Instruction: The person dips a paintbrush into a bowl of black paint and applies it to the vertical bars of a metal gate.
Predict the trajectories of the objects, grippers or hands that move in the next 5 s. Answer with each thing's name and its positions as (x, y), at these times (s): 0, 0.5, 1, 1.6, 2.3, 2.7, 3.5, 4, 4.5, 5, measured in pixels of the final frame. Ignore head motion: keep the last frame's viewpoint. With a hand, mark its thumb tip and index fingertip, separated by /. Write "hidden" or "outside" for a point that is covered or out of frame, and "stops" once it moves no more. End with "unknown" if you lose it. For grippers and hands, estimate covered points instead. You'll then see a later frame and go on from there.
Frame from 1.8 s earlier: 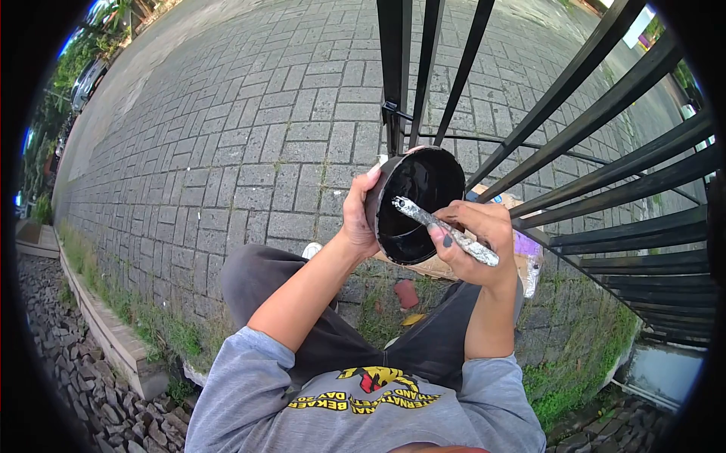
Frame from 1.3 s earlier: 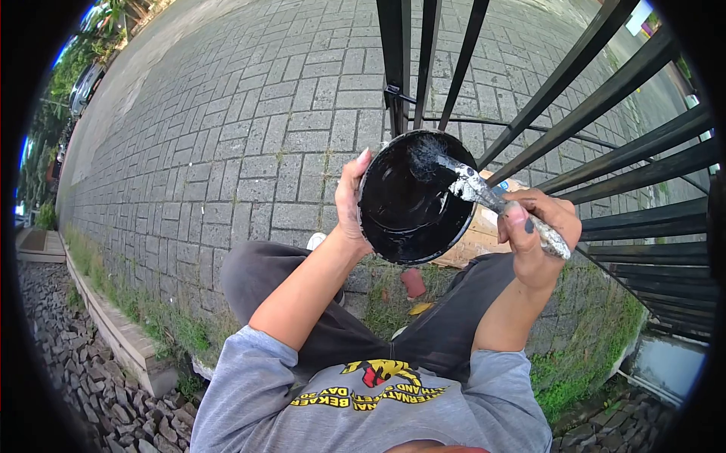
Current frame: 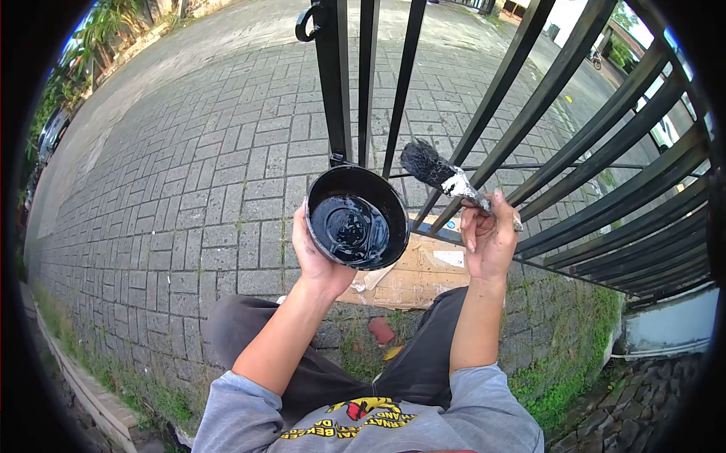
black paint bowl: (357, 217) (354, 195) (350, 195) (336, 195) (335, 221) (346, 227) (342, 228) (344, 229) (348, 230) (351, 230)
paint-stained paintbrush: (461, 187) (544, 170) (587, 59) (551, 114) (531, 112) (529, 111) (510, 145) (511, 150) (523, 157) (531, 151)
left hand: (298, 204)/(346, 190) (301, 184)/(343, 168) (292, 186)/(338, 168) (285, 188)/(325, 168) (284, 207)/(329, 190) (294, 210)/(340, 196) (290, 212)/(335, 196) (292, 212)/(338, 198) (297, 213)/(343, 199) (302, 211)/(347, 198)
right hand: (495, 194)/(474, 200) (564, 190)/(566, 171) (620, 78)/(599, 59) (581, 127)/(560, 116) (551, 129)/(536, 118) (546, 129)/(536, 115) (527, 143)/(517, 142) (528, 145)/(519, 148) (545, 152)/(533, 152) (552, 156)/(541, 153)

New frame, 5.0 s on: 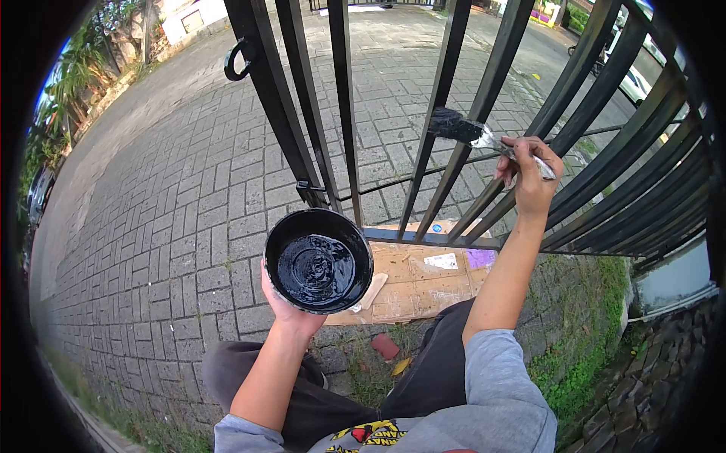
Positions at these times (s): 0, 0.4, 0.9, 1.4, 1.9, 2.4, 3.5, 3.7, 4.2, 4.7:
black paint bowl: (319, 260) (317, 261) (319, 262) (322, 245) (306, 253) (301, 248) (314, 239) (319, 239) (316, 234) (307, 233)
paint-stained paintbrush: (491, 140) (481, 140) (494, 123) (510, 76) (500, 103) (495, 115) (494, 100) (502, 42) outside outside
left hand: (268, 250)/(309, 230) (266, 252)/(307, 232) (264, 255)/(307, 233) (269, 237)/(312, 216) (255, 246)/(295, 225) (253, 242)/(289, 221) (263, 234)/(303, 210) (268, 232)/(310, 210) (264, 227)/(307, 205) (253, 233)/(293, 206)
right hand: (515, 140)/(504, 140) (494, 139)/(495, 140) (508, 133)/(498, 129) (533, 78)/(517, 82) (516, 96)/(508, 105) (499, 105)/(498, 116) (498, 99)/(501, 104) (500, 63)/(506, 52) outside outside

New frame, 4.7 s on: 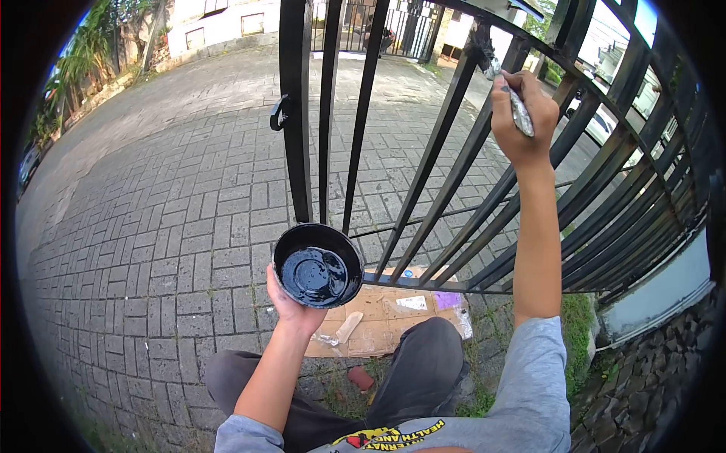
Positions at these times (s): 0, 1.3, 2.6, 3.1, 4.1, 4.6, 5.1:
black paint bowl: (319, 265) (311, 260) (304, 261) (309, 262) (353, 263) (366, 262) (366, 275)
paint-stained paintbrush: (499, 77) (524, 36) (538, 33) (556, 59) (443, 241) (434, 258) (424, 272)
left hand: (272, 260)/(309, 242) (267, 255)/(303, 237) (259, 257)/(295, 237) (269, 255)/(303, 238) (322, 245)/(354, 244) (338, 238)/(369, 241) (337, 247)/(368, 251)
right hand: (496, 81)/(499, 83) (519, 33)/(520, 30) (539, 39)/(538, 31) (552, 61)/(556, 54) (449, 248)/(450, 237) (439, 277)/(444, 264) (435, 290)/(436, 268)

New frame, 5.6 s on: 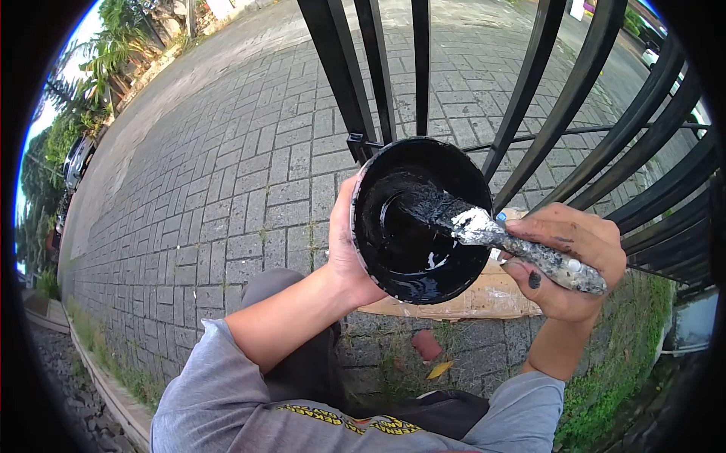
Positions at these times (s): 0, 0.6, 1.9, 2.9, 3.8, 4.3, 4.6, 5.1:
black paint bowl: (422, 221) (415, 245) (422, 230) (421, 228) (421, 234) (417, 232) (427, 239) (429, 253)
paint-stained paintbrush: (497, 234) (434, 293) (483, 221) (494, 229) (457, 255) (490, 217) (486, 214) (471, 240)
left hand: (362, 165)/(425, 170) (316, 187)/(407, 183) (350, 171)/(420, 174) (366, 164)/(423, 171) (373, 175)/(438, 183) (375, 173)/(438, 183) (374, 174)/(439, 181) (389, 184)/(447, 195)
right hand: (509, 266)/(518, 217) (436, 315)/(435, 276) (478, 228)/(480, 205) (515, 263)/(514, 216) (460, 277)/(454, 235) (500, 249)/(501, 201) (487, 247)/(491, 200) (460, 264)/(469, 223)

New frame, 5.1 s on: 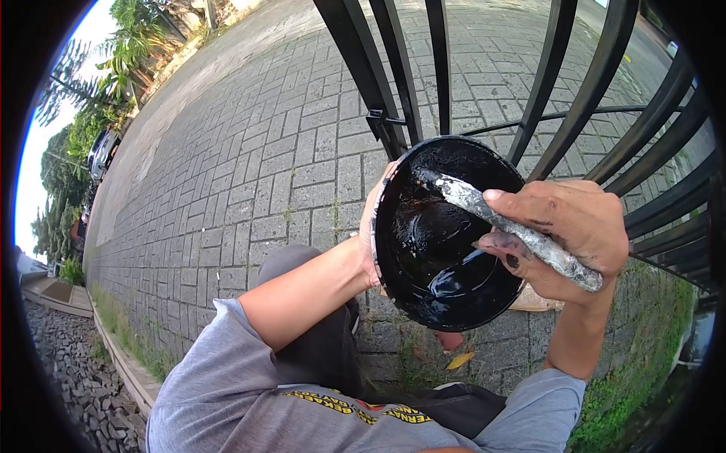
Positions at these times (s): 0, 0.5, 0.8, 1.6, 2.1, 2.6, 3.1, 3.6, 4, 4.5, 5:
black paint bowl: (449, 232) (458, 232) (440, 188) (437, 213) (442, 212) (484, 206) (468, 219) (462, 242) (463, 248) (472, 252) (477, 251)
paint-stained paintbrush: (493, 213) (514, 231) (618, 165) (649, 81) hidden hidden (662, 99) (598, 90) (598, 77) (594, 129) (584, 143)
left hand: (407, 156)/(470, 168) (405, 155)/(470, 170) (371, 138)/(448, 143) (368, 155)/(446, 162) (377, 155)/(452, 165) (429, 152)/(493, 165) (432, 158)/(481, 184) (422, 174)/(470, 196) (423, 179)/(473, 202) (430, 181)/(482, 206) (437, 182)/(484, 206)
right hand: (481, 242)/(489, 191) (504, 261)/(514, 211) (654, 202)/(642, 174) (654, 114)/(659, 83) unknown

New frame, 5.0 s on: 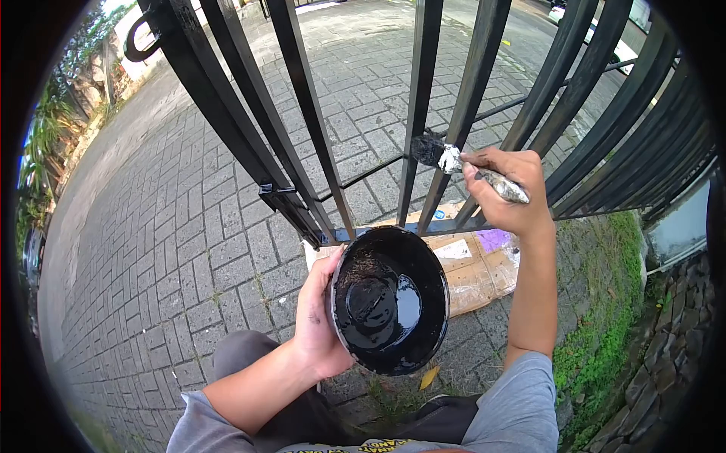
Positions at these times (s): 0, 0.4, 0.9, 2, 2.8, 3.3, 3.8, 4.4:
black paint bowl: (389, 300) (398, 301) (399, 315) (402, 318) (398, 314) (400, 308) (396, 300) (403, 302)
paint-stained paintbrush: (465, 165) (450, 136) (460, 169) (450, 164) (457, 163) (447, 156) (478, 133) (425, 193)
left hand: (333, 253)/(383, 258) (344, 253)/(393, 256) (331, 261)/(393, 261) (337, 269)/(396, 268) (327, 264)/(388, 265) (328, 260)/(388, 259) (332, 255)/(387, 256) (336, 254)/(396, 256)
right hand: (469, 178)/(468, 162) (456, 177)/(456, 132) (457, 163)/(458, 169) (451, 172)/(450, 163) (458, 153)/(454, 163) (440, 150)/(437, 148) (483, 171)/(484, 132) (432, 208)/(428, 187)

